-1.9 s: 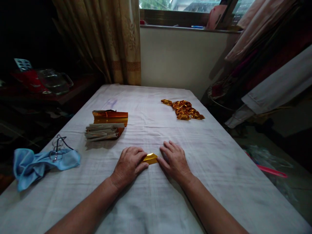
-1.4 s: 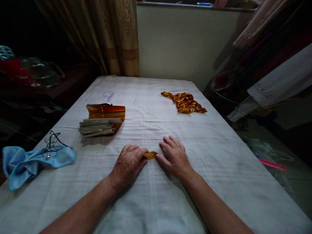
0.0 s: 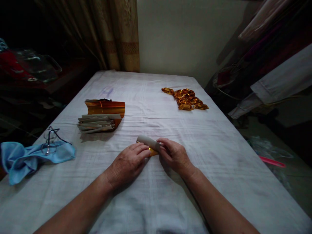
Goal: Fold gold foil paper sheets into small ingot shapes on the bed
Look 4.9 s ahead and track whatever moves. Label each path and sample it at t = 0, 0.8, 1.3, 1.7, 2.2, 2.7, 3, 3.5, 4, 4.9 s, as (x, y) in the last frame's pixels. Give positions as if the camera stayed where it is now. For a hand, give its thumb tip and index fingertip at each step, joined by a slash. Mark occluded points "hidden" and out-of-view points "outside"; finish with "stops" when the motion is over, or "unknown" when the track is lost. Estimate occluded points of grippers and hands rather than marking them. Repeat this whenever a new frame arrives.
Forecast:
left hand: (147, 159)/(154, 153) (146, 157)/(150, 154) (150, 156)/(149, 154) (150, 156)/(149, 154) (153, 158)/(149, 154) (152, 155)/(149, 153) (151, 154)/(149, 153) (151, 155)/(149, 153) (140, 153)/(152, 141) (143, 153)/(145, 154)
right hand: (161, 148)/(156, 143) (158, 153)/(153, 152) (157, 156)/(155, 156) (155, 152)/(154, 151) (154, 150)/(154, 150) (153, 149)/(154, 149) (152, 150)/(153, 147) (157, 145)/(158, 141) (166, 146)/(156, 139) (162, 149)/(151, 140)

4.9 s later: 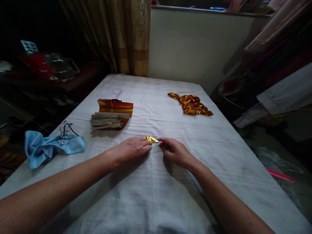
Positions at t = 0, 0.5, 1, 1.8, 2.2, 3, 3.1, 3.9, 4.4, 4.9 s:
gold foil paper ingot: (152, 141) (153, 145) (150, 147) (144, 147) (144, 147) (144, 148) (144, 149) (142, 150) stops
left hand: (148, 151)/(150, 153) (153, 153)/(153, 150) (151, 161)/(152, 153) (146, 159)/(152, 155) (146, 160)/(150, 156) (144, 165)/(148, 159) (143, 166)/(148, 159) (124, 154)/(130, 150) (133, 153)/(137, 151) (135, 152)/(137, 153)
right hand: (166, 150)/(156, 141) (161, 153)/(156, 143) (157, 154)/(155, 154) (152, 153)/(151, 153) (151, 153)/(151, 153) (155, 162)/(149, 156) (154, 164)/(148, 157) (154, 160)/(149, 156) (152, 160)/(148, 155) (151, 157)/(151, 156)

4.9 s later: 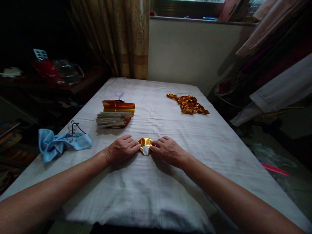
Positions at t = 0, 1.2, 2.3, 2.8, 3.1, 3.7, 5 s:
gold foil paper ingot: (145, 146) (145, 142) (145, 141) (148, 141) (147, 140) (149, 141) (152, 134)
left hand: (138, 147)/(139, 148) (139, 141)/(135, 144) (135, 142)/(140, 139) (142, 155)/(147, 143) (143, 153)/(148, 142) (142, 148)/(146, 139) (146, 131)/(144, 134)
right hand: (153, 151)/(152, 150) (153, 141)/(154, 142) (149, 151)/(148, 137) (149, 151)/(151, 137) (149, 152)/(148, 137) (150, 152)/(151, 138) (159, 135)/(157, 134)

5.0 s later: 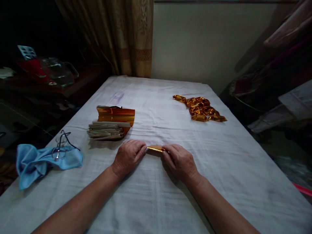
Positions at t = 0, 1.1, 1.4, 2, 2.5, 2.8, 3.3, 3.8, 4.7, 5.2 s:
gold foil paper ingot: (155, 150) (155, 146) (156, 146) (155, 149) (155, 148) (155, 147) (174, 114) (178, 100) stops
left hand: (147, 147)/(145, 148) (145, 148)/(146, 146) (147, 147)/(145, 149) (146, 145)/(145, 149) (147, 146)/(146, 149) (147, 145)/(146, 149) (146, 139)/(146, 142) (143, 136)/(144, 143) (137, 133)/(139, 145) (135, 138)/(137, 149)
right hand: (164, 151)/(161, 149) (164, 149)/(160, 145) (168, 148)/(162, 144) (165, 148)/(164, 152) (166, 148)/(163, 153) (166, 147)/(164, 150) (184, 116)/(184, 120) (185, 100)/(187, 103) (138, 112)/(138, 111) (150, 113)/(149, 115)

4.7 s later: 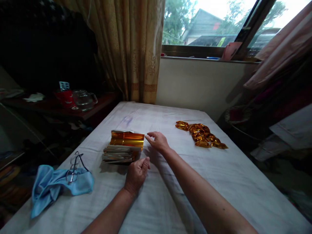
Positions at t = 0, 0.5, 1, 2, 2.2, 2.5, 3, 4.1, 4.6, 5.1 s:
gold foil sheet with pale back: hidden (145, 144) (170, 156) (181, 164) (180, 165) (180, 164) (179, 164) (170, 162) (170, 168) (165, 166)
gold foil sheet with pale back: hidden hidden (156, 152) (138, 140) (120, 132) (118, 135) (118, 140) hidden hidden hidden
left hand: (149, 158)/(149, 171) (148, 163)/(148, 174) (147, 156)/(148, 151) (133, 131)/(135, 132) (113, 125)/(114, 126) (115, 130)/(113, 130) (105, 133)/(108, 124) (161, 156)/(161, 155) (158, 154)/(159, 152) (156, 150)/(158, 147)
right hand: (147, 136)/(147, 135) (158, 138)/(157, 140) (183, 151)/(183, 154) (195, 160)/(194, 161) (194, 160)/(193, 161) (194, 160)/(193, 161) (194, 161)/(193, 161) (186, 174)/(180, 170) (185, 191)/(188, 203) (178, 180)/(175, 162)

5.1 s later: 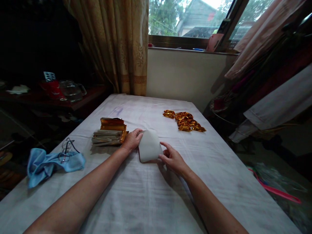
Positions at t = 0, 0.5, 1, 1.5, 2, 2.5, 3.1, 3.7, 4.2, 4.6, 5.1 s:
gold foil sheet with pale back: (150, 147) (153, 157) (152, 157) (151, 158) (152, 161) (151, 160) (150, 160) (150, 161) (149, 157) stops
left hand: (142, 135)/(144, 133) (149, 151)/(151, 144) (152, 165)/(152, 151) (151, 170)/(150, 153) (149, 170)/(149, 153) (149, 169)/(148, 153) (144, 175)/(147, 161) (143, 158)/(144, 148) (158, 184)/(160, 164) (158, 184)/(158, 162) (157, 184)/(159, 161)
right hand: (159, 156)/(158, 143) (162, 165)/(161, 150) (159, 159)/(155, 149) (156, 157)/(153, 147) (159, 161)/(154, 152) (155, 182)/(152, 163) (156, 168)/(155, 163) (162, 159)/(159, 162) (160, 155)/(161, 159) (160, 154)/(160, 158) (160, 154)/(160, 156)

